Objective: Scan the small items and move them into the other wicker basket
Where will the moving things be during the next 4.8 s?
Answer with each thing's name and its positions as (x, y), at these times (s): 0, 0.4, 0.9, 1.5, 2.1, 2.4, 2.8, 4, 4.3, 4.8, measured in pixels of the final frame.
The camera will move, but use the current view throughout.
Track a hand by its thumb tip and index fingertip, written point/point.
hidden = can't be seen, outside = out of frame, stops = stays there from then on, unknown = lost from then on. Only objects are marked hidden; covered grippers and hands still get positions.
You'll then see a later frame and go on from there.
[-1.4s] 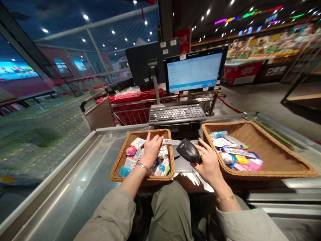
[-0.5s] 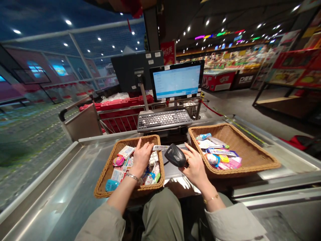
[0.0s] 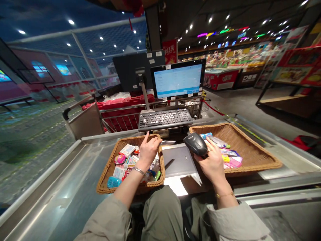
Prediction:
black handheld barcode scanner: (196, 144) (221, 141) (231, 143) (214, 139) (186, 136) (179, 136) (178, 140) stops
long flat white and blue packet: (168, 141) (190, 138) (220, 153) stops
small white wrapped candy pack: hidden hidden hidden hidden hidden hidden (144, 153) (149, 154) (152, 145) (155, 141)
left hand: (159, 142)/(162, 140) (180, 138)/(182, 136) (205, 141)/(206, 132) (183, 147)/(183, 138) (146, 148)/(148, 141) (149, 153)/(151, 147) (160, 163)/(157, 161) (149, 159)/(150, 155) (145, 148)/(148, 144) (146, 147)/(151, 144)
right hand: (197, 152)/(197, 144) (216, 148)/(222, 142) (224, 149)/(233, 142) (209, 147)/(215, 140) (186, 144)/(188, 137) (181, 144)/(180, 138) (181, 147)/(179, 141) stops

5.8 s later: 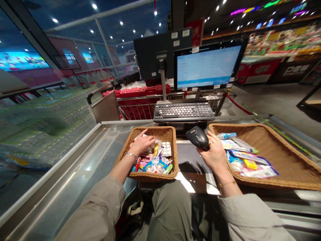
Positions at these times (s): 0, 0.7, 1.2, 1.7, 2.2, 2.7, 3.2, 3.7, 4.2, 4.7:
black handheld barcode scanner: (198, 137) (197, 138) (197, 138) (197, 139) (196, 140) (196, 140) (196, 140) (197, 141) (212, 139) (247, 142)
small white wrapped candy pack: (157, 143) (157, 143) (161, 141) (167, 133) (182, 128) (185, 129) (185, 128) (186, 128) (198, 128) (232, 132)
left hand: (151, 142)/(155, 143) (157, 144)/(159, 136) (156, 143)/(159, 140) (159, 137)/(164, 130) (173, 133)/(176, 124) (176, 134)/(178, 124) (177, 133)/(178, 124) (177, 133)/(180, 124) (185, 134)/(188, 123) (209, 136)/(216, 127)
right hand: (200, 147)/(199, 140) (199, 146)/(198, 140) (199, 146)/(199, 140) (200, 147)/(198, 140) (199, 148)/(197, 142) (199, 148)/(197, 142) (199, 148)/(197, 143) (199, 149)/(198, 143) (212, 148)/(214, 140) (242, 149)/(251, 143)

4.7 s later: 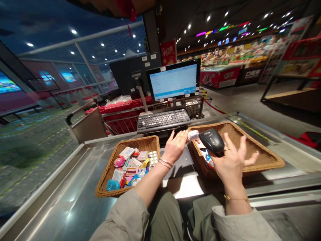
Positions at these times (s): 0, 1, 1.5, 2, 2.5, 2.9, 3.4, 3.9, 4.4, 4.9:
black handheld barcode scanner: (212, 141) (218, 143) (192, 146) (179, 149) stops
small yellow candy pack: (145, 163) (145, 163) (145, 163) (145, 163) (145, 163) (145, 163) (146, 156) (145, 161) stops
left hand: (184, 140)/(188, 132) (194, 152)/(190, 135) (157, 157)/(153, 143) (146, 162)/(144, 151) (150, 161)/(149, 160) (151, 159)/(148, 157) (143, 149)/(140, 149) (146, 159)/(147, 152) (141, 164)/(142, 159) (138, 157)/(141, 159)
right hand: (209, 147)/(215, 141) (214, 149)/(221, 143) (191, 153)/(193, 147) (181, 157)/(181, 152) (180, 158)/(180, 153) stops

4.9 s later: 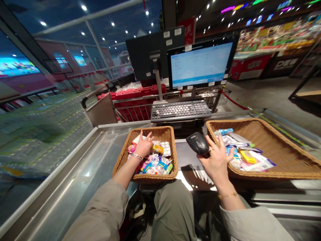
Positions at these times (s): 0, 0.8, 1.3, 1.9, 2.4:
small yellow candy pack: (158, 149) (174, 134) (181, 132) (182, 131) (184, 130)
left hand: (150, 145)/(153, 148) (167, 138)/(166, 135) (175, 137)/(173, 135) (176, 137)/(174, 135) (177, 136)/(175, 135)

